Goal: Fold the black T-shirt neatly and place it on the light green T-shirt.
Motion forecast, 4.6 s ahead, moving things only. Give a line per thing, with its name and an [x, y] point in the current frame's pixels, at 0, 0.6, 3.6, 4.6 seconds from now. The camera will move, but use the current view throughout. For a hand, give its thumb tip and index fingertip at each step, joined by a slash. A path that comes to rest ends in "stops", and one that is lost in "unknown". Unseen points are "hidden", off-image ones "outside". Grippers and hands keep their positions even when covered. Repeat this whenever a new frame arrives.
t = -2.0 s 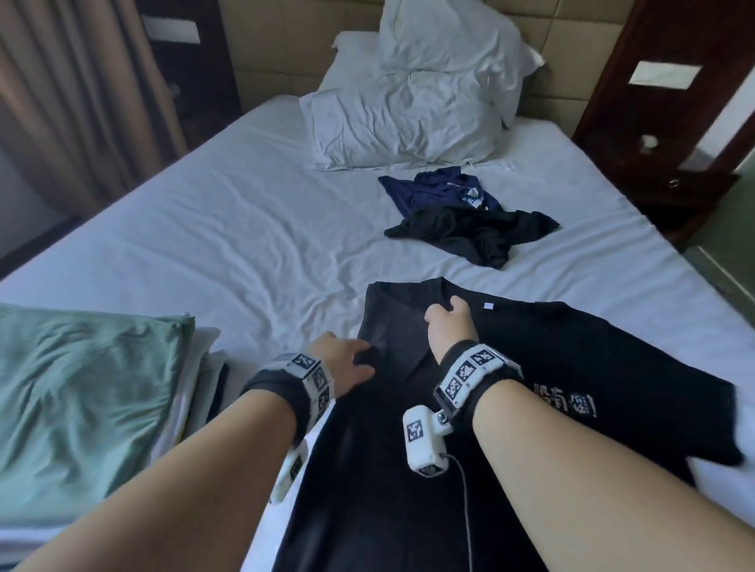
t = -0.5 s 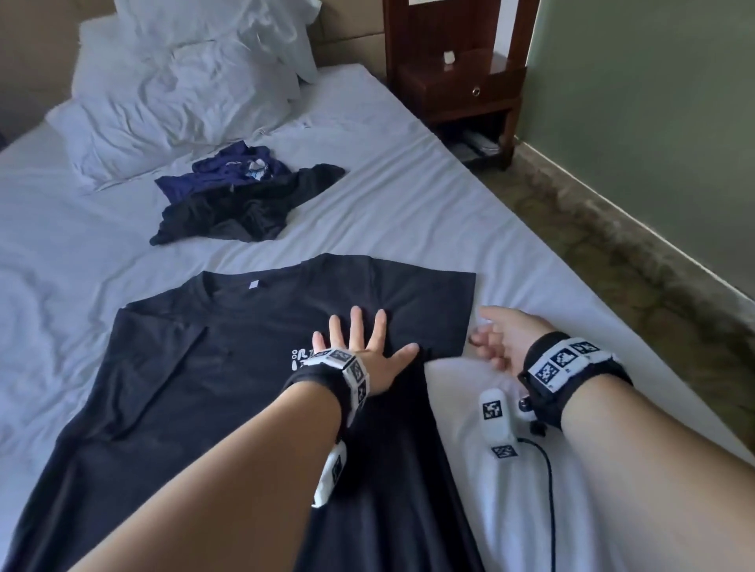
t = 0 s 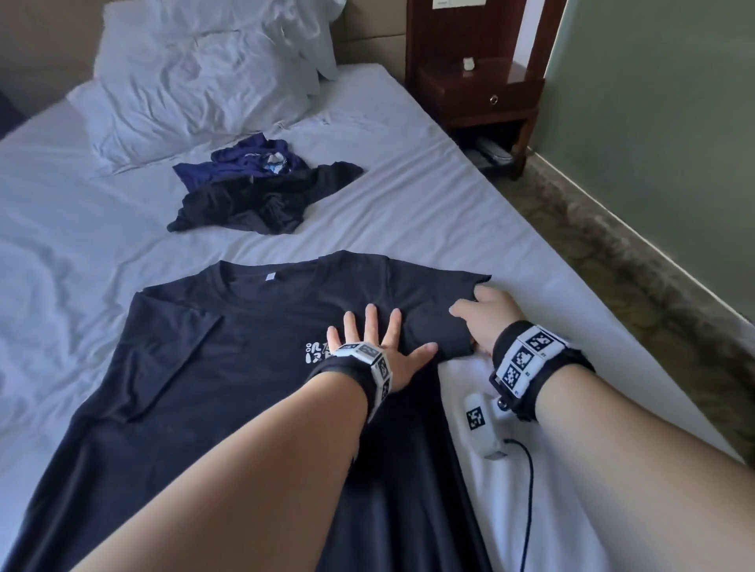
black T-shirt with white chest print: [265, 395] [291, 435] outside [293, 500]
left hand: [431, 340]/[394, 308] [258, 375]/[220, 346] unknown
right hand: [454, 307]/[459, 313] [338, 371]/[343, 319] outside [470, 359]/[460, 353]

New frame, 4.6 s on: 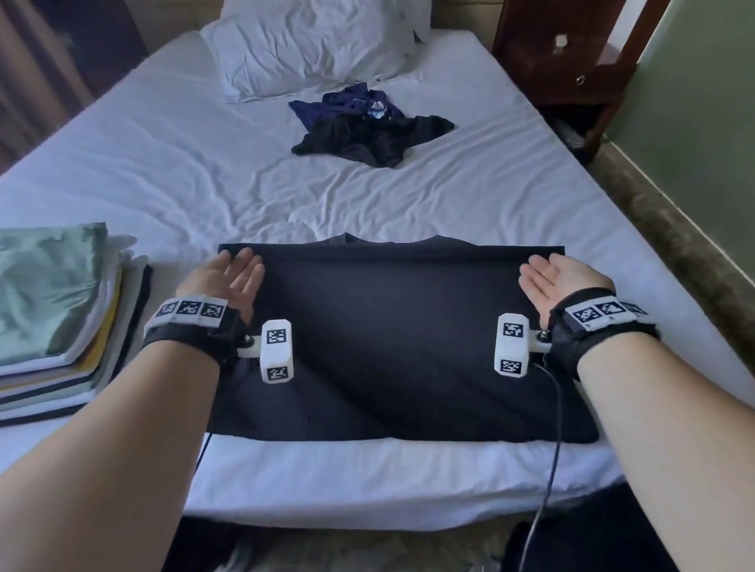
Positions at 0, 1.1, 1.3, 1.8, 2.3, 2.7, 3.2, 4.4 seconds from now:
black T-shirt with white chest print: [395, 342] [391, 314] [391, 314] [390, 299] [391, 293] [393, 296] [401, 283] [386, 376]
left hand: [233, 254]/[239, 250] [305, 377]/[302, 324] [294, 409]/[301, 333] [290, 328]/[287, 328] [295, 330]/[285, 324] [275, 350]/[299, 333] [159, 230]/[178, 219] [258, 257]/[249, 270]
right hand: [549, 259]/[540, 257] [505, 369]/[490, 333] [508, 396]/[488, 338] [504, 373]/[486, 345] [509, 337]/[509, 346] [516, 354]/[500, 345] [631, 209]/[631, 222] [521, 255]/[521, 265]

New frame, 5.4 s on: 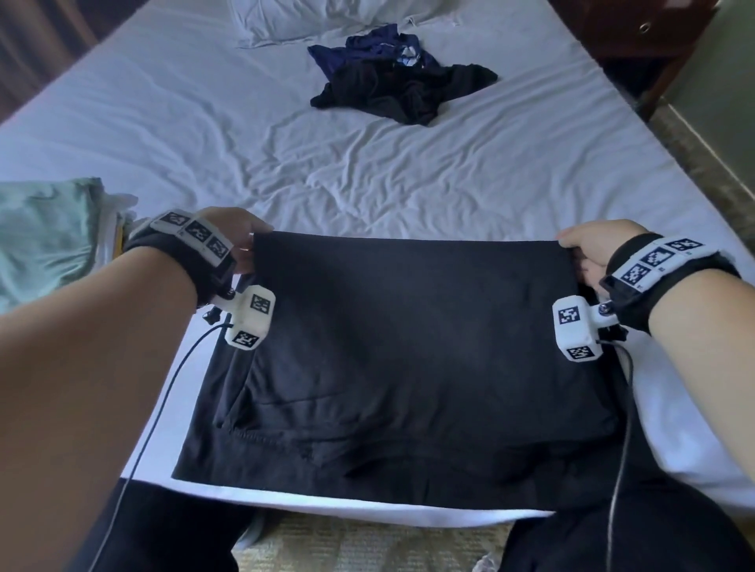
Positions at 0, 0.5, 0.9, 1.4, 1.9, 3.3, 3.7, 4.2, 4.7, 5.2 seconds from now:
black T-shirt with white chest print: [413, 366] [411, 362] [409, 363] [425, 365] [423, 366] [414, 356] [430, 359] [316, 393] [309, 347] [296, 393]
left hand: [271, 235]/[269, 239] [261, 236]/[248, 227] unknown
right hand: [561, 246]/[553, 243] [560, 242]/[558, 236] [582, 243]/[590, 245] [555, 240]/[548, 237] [545, 216]/[537, 219] [585, 368]/[609, 383] [567, 393]/[578, 382] [305, 303]/[327, 308] [264, 397]/[294, 328] [264, 375]/[258, 271]

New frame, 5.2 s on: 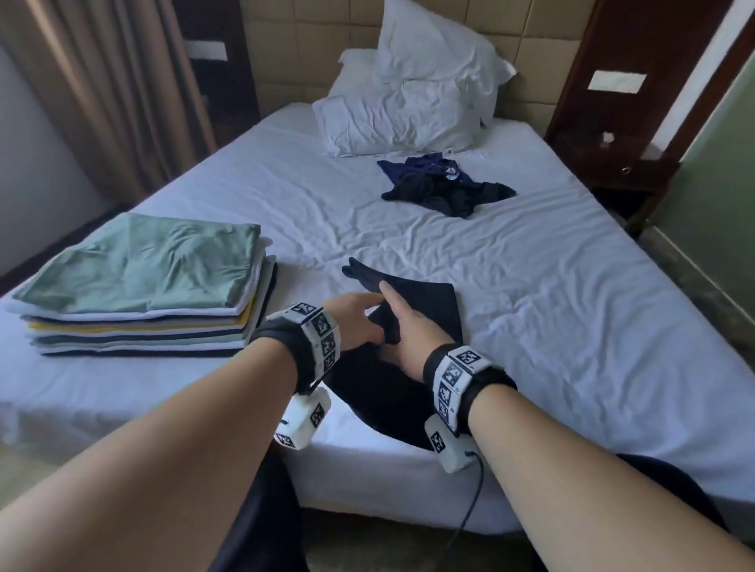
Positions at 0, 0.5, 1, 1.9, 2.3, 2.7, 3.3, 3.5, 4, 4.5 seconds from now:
black T-shirt with white chest print: [395, 360] [398, 334] [421, 360] [414, 356] [315, 270] [169, 189] [161, 260] stops
left hand: [381, 333]/[399, 301] [369, 280]/[383, 268] [331, 291]/[333, 287] [331, 365]/[328, 362] [195, 221]/[198, 221] [61, 206]/[64, 207] [40, 278]/[21, 275] [106, 251]/[94, 236] [165, 284]/[151, 260] [216, 243]/[195, 214]
right hand: [378, 344]/[384, 278] [490, 295]/[494, 289] [543, 335]/[535, 324] [485, 354]/[491, 360] [402, 218]/[397, 225] [250, 192]/[249, 193] [214, 279]/[221, 282] [227, 258]/[238, 251] [205, 275]/[210, 248] [287, 240]/[294, 218]

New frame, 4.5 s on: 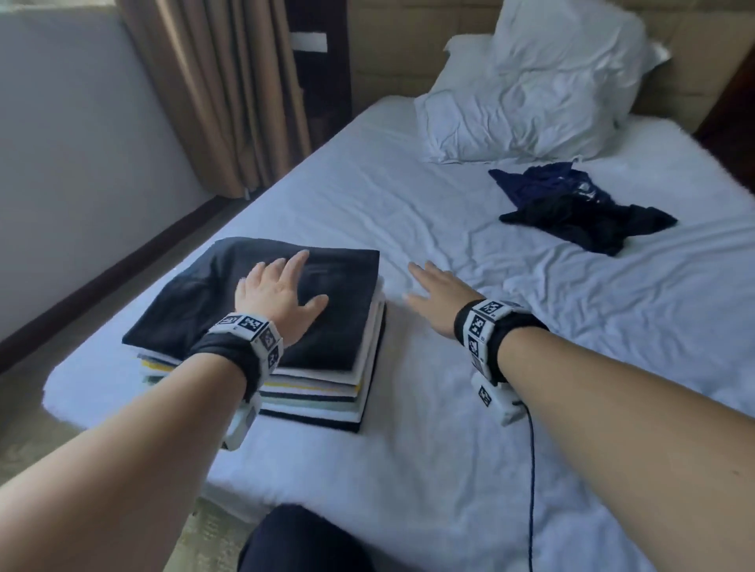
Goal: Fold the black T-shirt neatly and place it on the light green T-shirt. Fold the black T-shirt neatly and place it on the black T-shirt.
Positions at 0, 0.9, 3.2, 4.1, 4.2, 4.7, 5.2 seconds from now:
navy blue printed T-shirt: [549, 184] [549, 184] [549, 184] [749, 213] outside outside outside
left hand: [335, 293]/[312, 252] [531, 279]/[513, 234] [509, 282]/[512, 254] unknown
right hand: [415, 294]/[421, 262] [593, 259]/[603, 243] [549, 213]/[554, 182] unknown

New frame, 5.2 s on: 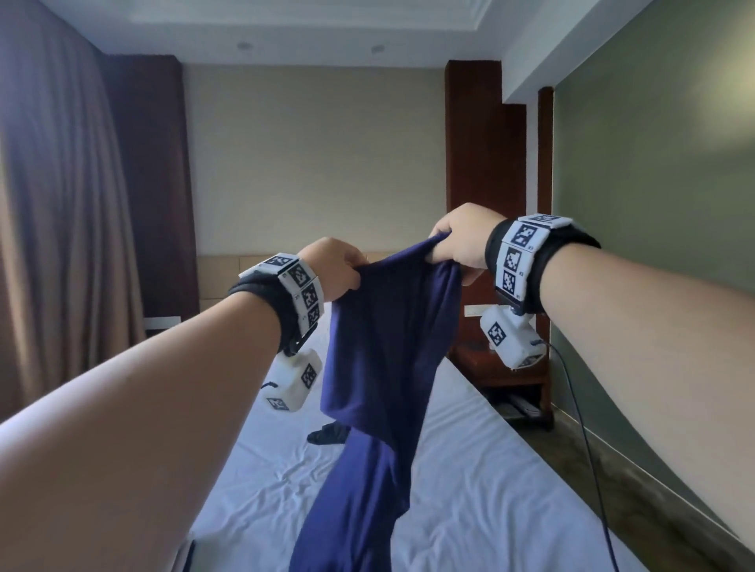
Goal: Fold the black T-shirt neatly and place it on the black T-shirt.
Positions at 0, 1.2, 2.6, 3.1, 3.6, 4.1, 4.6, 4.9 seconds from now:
navy blue printed T-shirt: [375, 401] [389, 446] outside outside [292, 449] [279, 468] stops
black T-shirt: [329, 434] [329, 434] [329, 434] [329, 434] [329, 434] [329, 434] [336, 420] [347, 407]
left hand: [353, 283]/[369, 276] [294, 314]/[298, 305] [325, 560]/outside outside [274, 412]/[262, 404] [313, 506]/[311, 490] [303, 496]/[302, 493] [320, 469]/[318, 461]
right hand: [434, 261]/[435, 261] [502, 301]/[473, 291] [424, 547]/[435, 560] outside [319, 420]/[319, 402] [361, 468]/[363, 463] [355, 465]/[357, 460] [386, 432]/[382, 424]

